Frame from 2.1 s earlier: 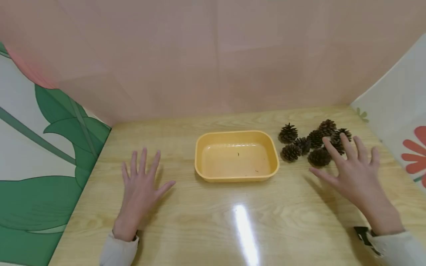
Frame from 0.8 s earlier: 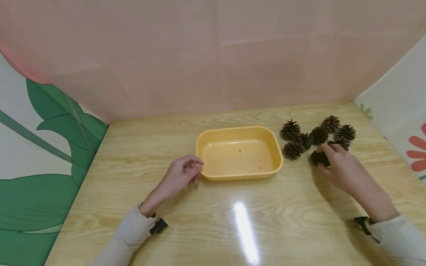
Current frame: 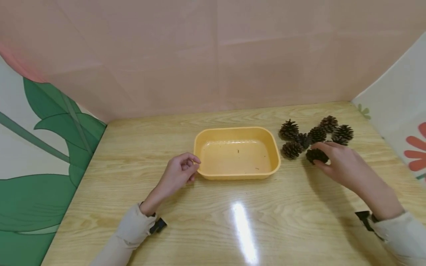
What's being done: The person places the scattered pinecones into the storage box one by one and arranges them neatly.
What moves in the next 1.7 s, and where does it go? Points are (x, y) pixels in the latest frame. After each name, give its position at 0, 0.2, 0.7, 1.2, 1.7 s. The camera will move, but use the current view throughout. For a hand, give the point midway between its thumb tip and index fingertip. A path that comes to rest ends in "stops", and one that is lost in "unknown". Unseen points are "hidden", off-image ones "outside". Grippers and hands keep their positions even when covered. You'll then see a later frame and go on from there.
brown pinecone: (317, 156) (318, 153) (318, 143) (312, 136) (305, 132)
right hand: (321, 154) (321, 152) (319, 142) (314, 135) (304, 130)

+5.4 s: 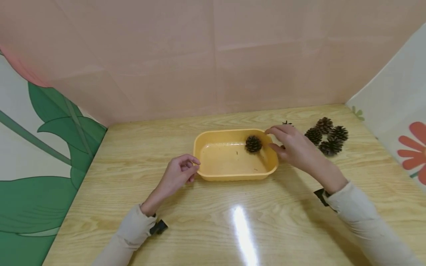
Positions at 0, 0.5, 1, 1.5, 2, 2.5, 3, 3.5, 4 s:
right hand: (275, 140) (286, 134) (290, 140) (290, 147) (290, 150) (291, 151) (291, 148) (289, 145) (286, 144)

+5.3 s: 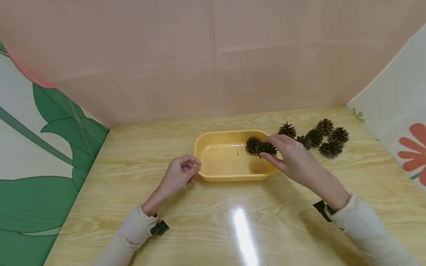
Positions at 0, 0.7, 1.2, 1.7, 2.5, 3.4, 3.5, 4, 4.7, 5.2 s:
brown pinecone: (267, 149) (261, 158) (262, 162) (263, 165) (258, 168) stops
right hand: (269, 150) (264, 158) (267, 163) (267, 165) (274, 157) (290, 144) (292, 144) (301, 140) (307, 141) (307, 144)

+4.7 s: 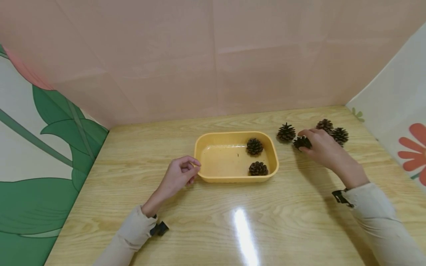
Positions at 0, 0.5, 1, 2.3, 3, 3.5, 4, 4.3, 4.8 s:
brown pinecone: (302, 143) (301, 144) (300, 144) (295, 139) (284, 137) (274, 140) (259, 147) (253, 150) (244, 155)
right hand: (306, 141) (307, 144) (306, 143) (299, 139) (289, 136) (280, 141) (266, 148) (259, 151) (251, 157)

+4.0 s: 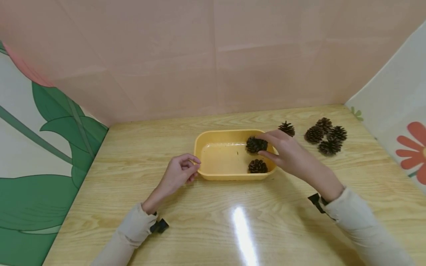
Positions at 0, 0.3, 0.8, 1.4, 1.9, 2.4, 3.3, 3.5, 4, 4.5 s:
brown pinecone: (258, 145) (252, 148) (244, 153) (239, 160) (240, 163) (240, 166) (237, 169) stops
right hand: (265, 146) (259, 149) (250, 155) (246, 161) (246, 163) (247, 164) (261, 150) (265, 146) (274, 137) (284, 123)

